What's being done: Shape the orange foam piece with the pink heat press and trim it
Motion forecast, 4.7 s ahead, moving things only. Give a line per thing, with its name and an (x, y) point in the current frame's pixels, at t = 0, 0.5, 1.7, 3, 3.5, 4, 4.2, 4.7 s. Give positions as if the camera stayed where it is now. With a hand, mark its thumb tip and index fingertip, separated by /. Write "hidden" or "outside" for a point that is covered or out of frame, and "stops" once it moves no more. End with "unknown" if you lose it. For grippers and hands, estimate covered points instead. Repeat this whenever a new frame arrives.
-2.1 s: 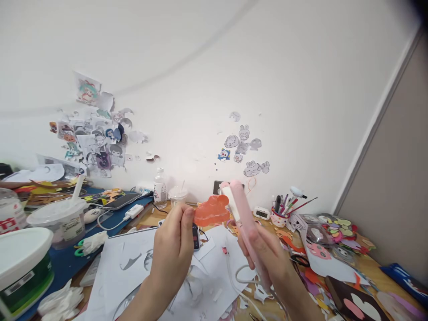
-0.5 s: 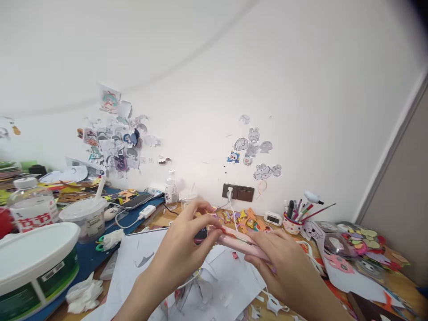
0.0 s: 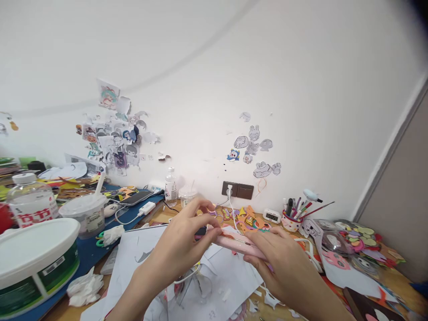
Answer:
pink heat press (hair straightener): (239, 244) (239, 242) hidden (259, 232) (241, 231) (236, 232) (235, 232) (233, 236)
orange foam piece: (227, 235) (222, 228) outside (205, 207) (208, 217) (222, 228) (223, 229) (228, 233)
left hand: (216, 227)/(221, 232) (212, 215)/(214, 221) (206, 226)/(211, 199) (200, 206)/(209, 203) (207, 214)/(206, 210) (220, 228)/(218, 217) (222, 228)/(219, 215) (217, 225)/(219, 217)
right hand: (251, 253)/(244, 247) (253, 252)/(244, 229) unknown

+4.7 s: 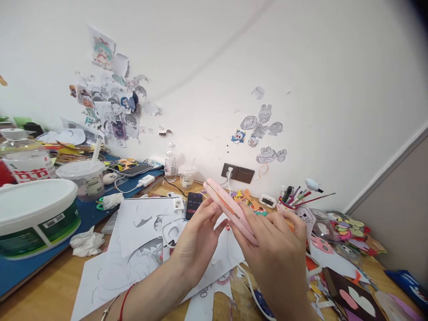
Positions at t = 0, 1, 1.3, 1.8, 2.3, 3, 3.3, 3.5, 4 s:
pink heat press (hair straightener): (231, 212) (227, 214) (230, 210) (236, 207) (249, 209) (247, 214) stops
orange foam piece: (227, 208) (217, 217) (217, 209) (218, 205) (222, 206) (217, 204) (222, 208) (224, 211) (214, 196)
left hand: (216, 200)/(219, 193) (206, 193)/(208, 196) (216, 201)/(217, 214) (213, 208)/(216, 216) (210, 211)/(216, 220) (205, 211)/(215, 215) (210, 212)/(212, 222) (212, 217)/(218, 223) (202, 206)/(205, 214)
right hand: (239, 220)/(240, 204) (233, 225)/(238, 241) (236, 219)/(244, 238) (238, 214)/(238, 239) (255, 211)/(249, 238) (249, 233)/(257, 240) (255, 228)/(254, 247) (259, 212)/(246, 242) (258, 218)/(237, 233)

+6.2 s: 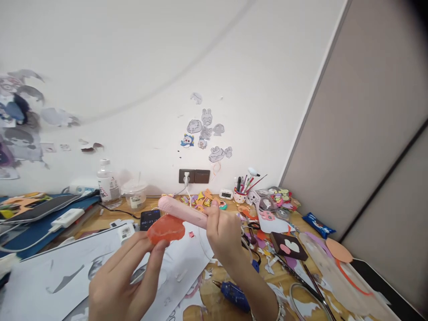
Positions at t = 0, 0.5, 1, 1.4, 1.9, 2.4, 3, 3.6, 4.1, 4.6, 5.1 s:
pink heat press (hair straightener): (187, 213) (195, 213) (195, 208) (200, 204) (198, 220) (196, 224) (199, 234) (171, 219) (164, 219) (180, 223) (188, 221)
orange foam piece: (166, 230) (178, 232) (188, 234) (171, 218) (171, 224) (182, 233) (196, 231) (154, 224) (151, 222) (148, 220) (155, 239)
right hand: (211, 205)/(201, 228) (208, 215)/(212, 212) (205, 212)/(205, 218) (213, 204)/(203, 215) (218, 198)/(211, 231) (215, 199)/(209, 226) (226, 207)/(215, 221) (179, 229)/(177, 234) (178, 234)/(172, 238) (179, 233)/(185, 224) (191, 230)/(192, 225)

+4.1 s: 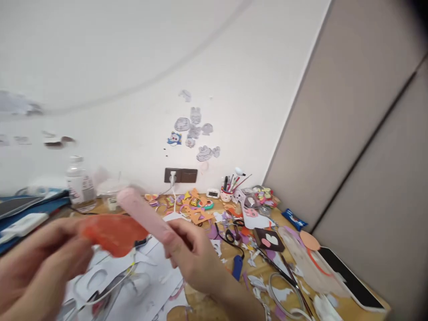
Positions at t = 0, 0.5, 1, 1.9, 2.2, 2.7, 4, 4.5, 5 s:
pink heat press (hair straightener): (148, 219) (166, 223) (174, 221) (183, 211) (192, 206) (199, 207) (200, 204) (197, 206) (200, 200)
orange foam piece: (134, 223) (130, 222) (138, 241) (134, 242) (142, 238) (141, 250) (144, 237) (149, 239) (157, 256)
right hand: (164, 234)/(157, 238) (164, 234)/(172, 224) (177, 230)/(179, 225) (149, 249)/(165, 229) (159, 243)/(172, 230) (165, 244)/(171, 235) (170, 234)/(177, 231) (164, 246)/(174, 237) (174, 238)/(183, 220)

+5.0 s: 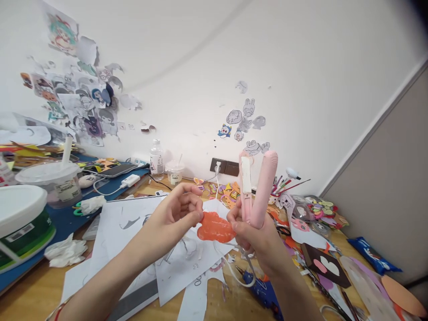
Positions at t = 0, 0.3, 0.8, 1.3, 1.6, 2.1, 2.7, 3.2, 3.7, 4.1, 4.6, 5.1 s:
pink heat press (hair straightener): (256, 192) (250, 194) (226, 201) (228, 196) (235, 202) (245, 203) (221, 206) (227, 199) (241, 200) (222, 213) (287, 188) (230, 212)
orange foam piece: (216, 228) (210, 198) (212, 207) (218, 210) (226, 217) (212, 193) (211, 205) (209, 204) (217, 211) (217, 219) (211, 211) (219, 223)
left hand: (204, 207)/(202, 195) (193, 190)/(176, 195) (200, 192)/(192, 202) (219, 217)/(203, 237) (222, 218)/(216, 243) (210, 206)/(217, 227) (214, 217)/(220, 244) (206, 213)/(208, 244) (213, 221)/(217, 253) (211, 228)/(203, 262) (200, 228)/(197, 275) (216, 233)/(211, 270)
right hand: (231, 219)/(237, 206) (240, 197)/(232, 203) (232, 202)/(224, 223) (235, 202)/(240, 222) (243, 209)/(255, 229) (251, 203)/(243, 228) (228, 217)/(234, 234) (235, 208)/(239, 222) (258, 208)/(254, 226) (231, 227)/(240, 232) (290, 195)/(275, 210) (261, 216)/(246, 225)

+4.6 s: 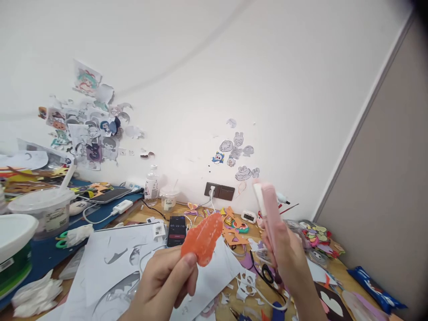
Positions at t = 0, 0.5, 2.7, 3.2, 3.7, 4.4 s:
pink heat press (hair straightener): (270, 214) (220, 239) (244, 232) (212, 251) (207, 234) (223, 225)
orange foam piece: (203, 239) (209, 251) (192, 287) hidden hidden hidden
left hand: (192, 255)/(186, 309) (206, 261)/(201, 304) (187, 277)/(179, 277) (232, 296)/(228, 288) (223, 296)/(213, 287) (212, 213)/(239, 237)
right hand: (271, 221)/(262, 236) (247, 242)/(236, 253) (245, 222)/(240, 252) (225, 237)/(213, 265) unknown

